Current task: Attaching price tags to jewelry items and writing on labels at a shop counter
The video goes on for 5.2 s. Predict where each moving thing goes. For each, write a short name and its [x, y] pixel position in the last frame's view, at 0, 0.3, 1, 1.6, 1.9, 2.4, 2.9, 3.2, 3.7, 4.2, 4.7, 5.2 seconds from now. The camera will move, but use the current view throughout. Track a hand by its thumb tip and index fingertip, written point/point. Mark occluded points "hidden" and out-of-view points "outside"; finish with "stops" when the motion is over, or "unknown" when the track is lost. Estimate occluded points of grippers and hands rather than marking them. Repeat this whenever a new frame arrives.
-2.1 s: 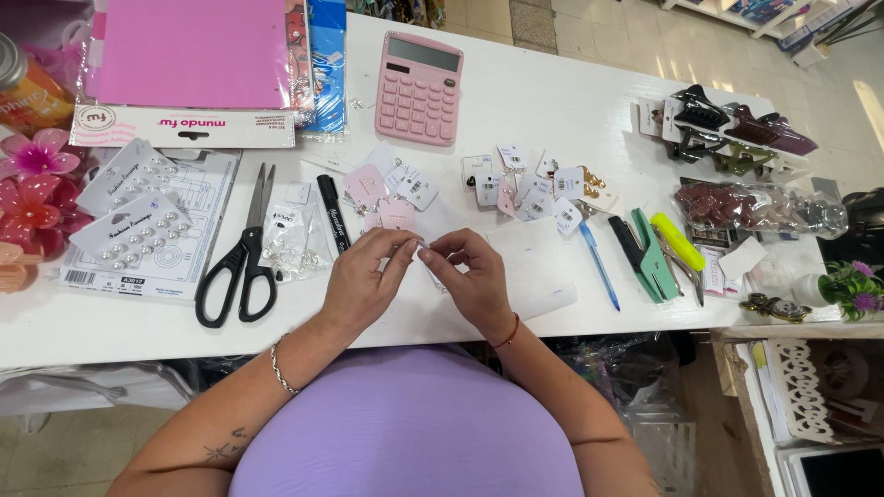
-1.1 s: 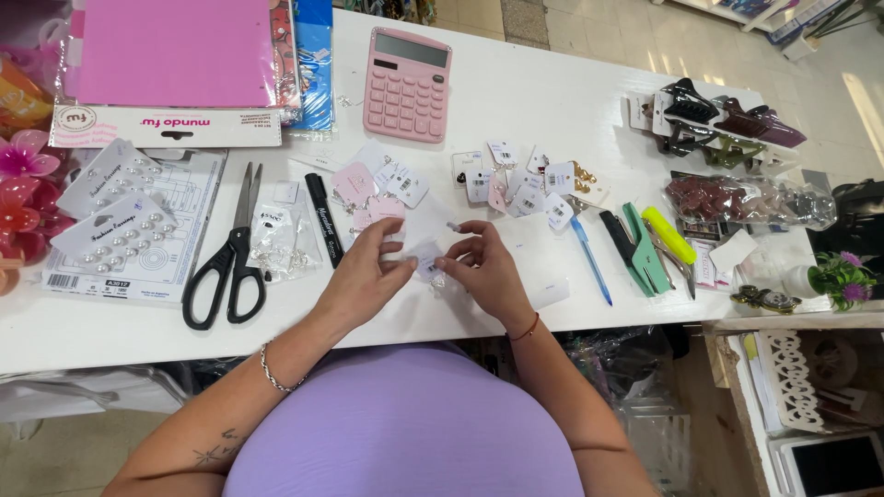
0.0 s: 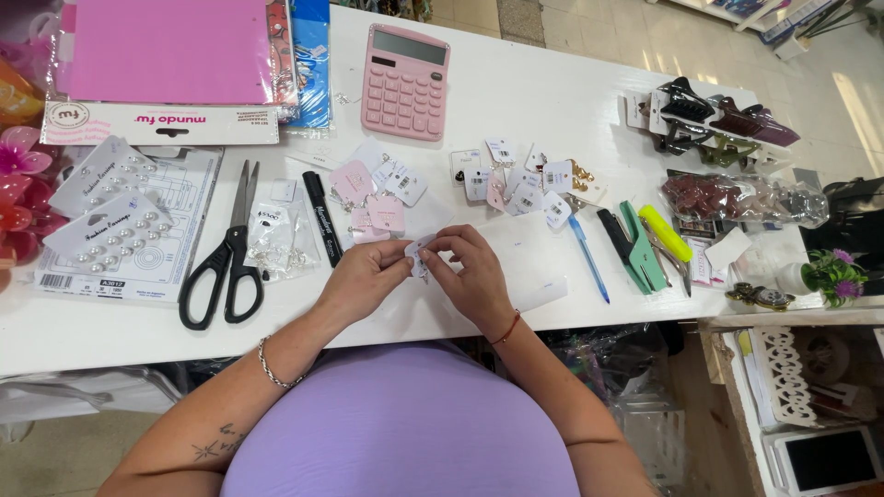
white card with silver earrings: [418, 254] [417, 251] [425, 255] [439, 246] [425, 233] stops
glossy white label sheet: [528, 260] [528, 260] [528, 260] [571, 273] [584, 279] [638, 287] [653, 298] [581, 276] [598, 242] [557, 245] stops
small white price sticker: hidden hidden hidden hidden hidden hidden [553, 284] [525, 273] [517, 288] [482, 271] [452, 269] [440, 250]
left hand: [413, 265]/[419, 246] [409, 254]/[416, 242] [413, 259]/[417, 242] [446, 257]/[437, 228] [506, 268]/[512, 248] [560, 294]/[564, 276] [555, 293]/[553, 284] [519, 268]/[520, 265] [514, 279]/[524, 268] [482, 281]/[479, 260] [448, 274]/[449, 263] [442, 255]/[436, 241]
right hand: [423, 253]/[429, 252] [420, 249]/[427, 248] [426, 255]/[453, 237] [549, 260]/[575, 252] [557, 275]/[568, 264] [552, 284]/[573, 278] [555, 288]/[573, 285] [566, 271]/[572, 265] [521, 288]/[523, 281] [489, 270]/[486, 265] [457, 269]/[452, 265] [457, 256]/[449, 250]

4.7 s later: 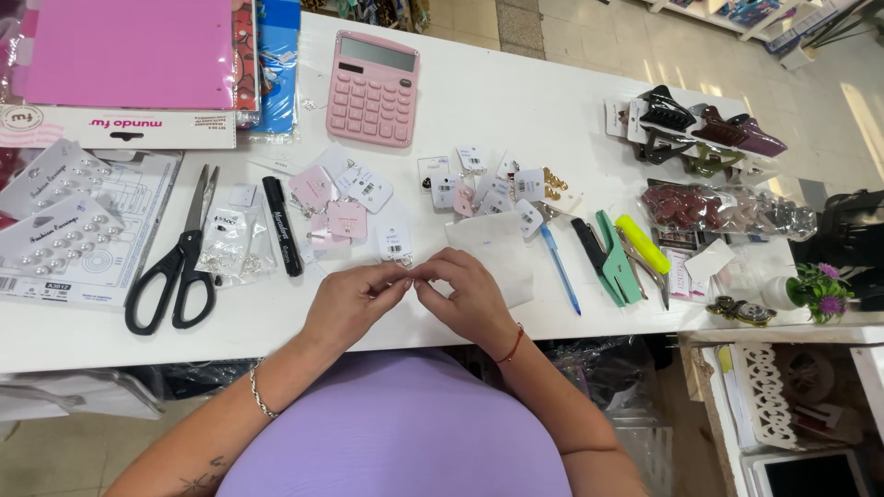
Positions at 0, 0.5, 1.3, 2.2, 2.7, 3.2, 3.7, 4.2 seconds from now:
white card with silver earrings: [394, 243] [394, 243] [401, 255] [402, 249] [413, 254] [416, 249] [418, 256] [457, 199]
small white price sticker: [412, 280] [399, 261] [405, 251] hidden hidden hidden hidden hidden
left hand: [406, 285]/[409, 274] [401, 266]/[396, 251] [400, 253]/[398, 248] [396, 253]/[389, 222] [399, 257]/[397, 228] [412, 262]/[404, 228] stops
right hand: [416, 280]/[412, 276] [416, 266]/[409, 260] [413, 253]/[412, 242] [419, 261]/[421, 254] [420, 262]/[424, 257] [422, 259]/[426, 257] [432, 256]/[446, 234] [475, 203]/[475, 183]

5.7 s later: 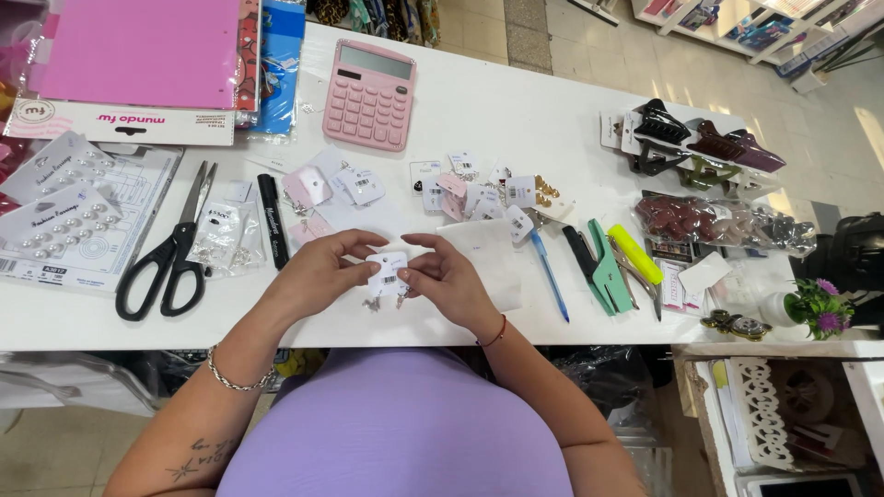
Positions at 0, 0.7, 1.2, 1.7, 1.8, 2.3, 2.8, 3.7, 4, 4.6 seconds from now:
blue ballpoint pen: [550, 275] [550, 275] [550, 275] [550, 275] [550, 275] [550, 275] [551, 258] [564, 270] [554, 295] [540, 293]
white card with pink earrings: [388, 271] [381, 245] stops
white card with stud earrings: hidden [312, 222] [379, 244] [363, 272] [357, 278] [342, 268] stops
left hand: [376, 270]/[385, 244] [312, 242]/[322, 228] [366, 260]/[376, 228] [351, 268]/[354, 252] [346, 273]/[348, 258] [318, 253]/[315, 229] [462, 332]/[470, 301] [479, 350]/[479, 302] [460, 358]/[465, 297] [452, 360]/[460, 292]
right hand: [402, 274]/[405, 241] [399, 248]/[403, 226] [398, 251]/[405, 224] [377, 262]/[374, 246] [375, 267]/[371, 251] [463, 270]/[463, 256] [561, 297]/[568, 284] [508, 267]/[515, 261] [504, 271]/[510, 266] [485, 294]/[488, 291]

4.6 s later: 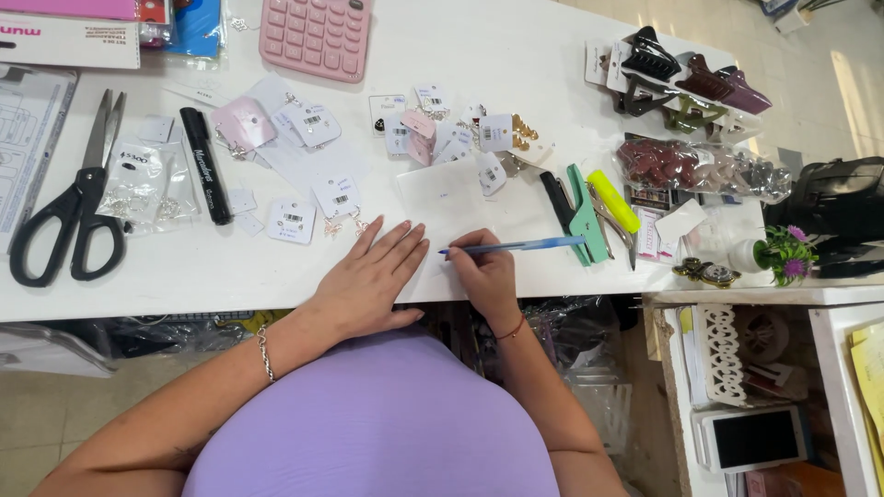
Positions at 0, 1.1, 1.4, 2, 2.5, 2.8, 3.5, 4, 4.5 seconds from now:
blue ballpoint pen: [512, 246] [496, 260] [497, 261] [501, 257] [524, 247] [533, 248] [510, 255] stops
right hand: [454, 248]/[457, 244] [441, 253]/[442, 250] [442, 255]/[444, 253] [446, 252]/[447, 249] [467, 244]/[466, 240] [475, 240]/[471, 236] [457, 249]/[457, 245] stops

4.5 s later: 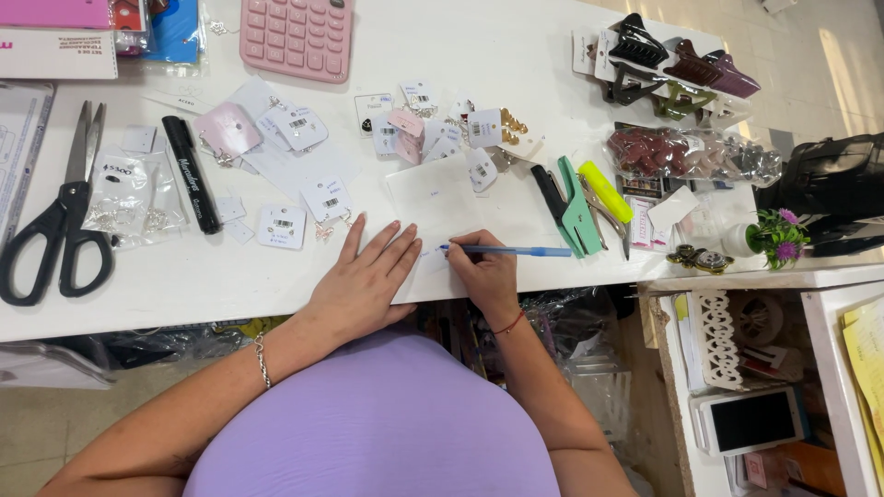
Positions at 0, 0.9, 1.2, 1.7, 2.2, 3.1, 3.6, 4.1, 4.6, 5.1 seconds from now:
blue ballpoint pen: [506, 250] [508, 248] [535, 251] [499, 253] [496, 254] [497, 255] [499, 254] [522, 236] [507, 245] [505, 247]
right hand: [454, 244]/[452, 241] [459, 243]/[458, 241] [481, 231]/[479, 225] [445, 257]/[444, 254] [442, 252]/[441, 248] [446, 251]/[443, 247] [447, 250]/[445, 247] [469, 228]/[468, 225] [451, 247]/[453, 242] [449, 245]/[452, 241]

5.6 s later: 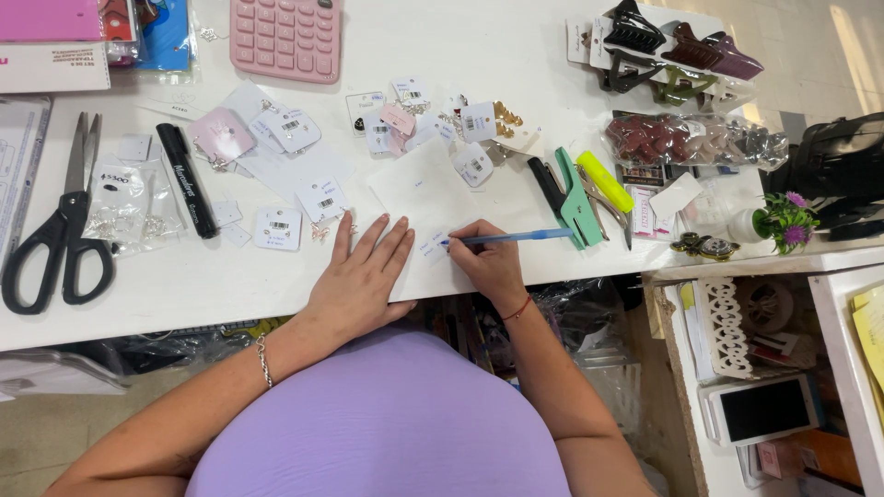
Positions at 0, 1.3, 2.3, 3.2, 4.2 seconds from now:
glossy white label sheet: [427, 197] [427, 197] [430, 200] [445, 194] [406, 212]
blue ballpoint pen: [507, 237] [513, 184] [521, 187] stops
left hand: [410, 306]/[412, 234] [424, 307]/[410, 235] [440, 293]/[419, 236] [446, 259]/[445, 243] [380, 264]/[386, 235]
right hand: [451, 239]/[453, 235] [502, 228]/[522, 244] [465, 211]/[484, 183] [454, 247]/[454, 239] [387, 222]/[386, 220]

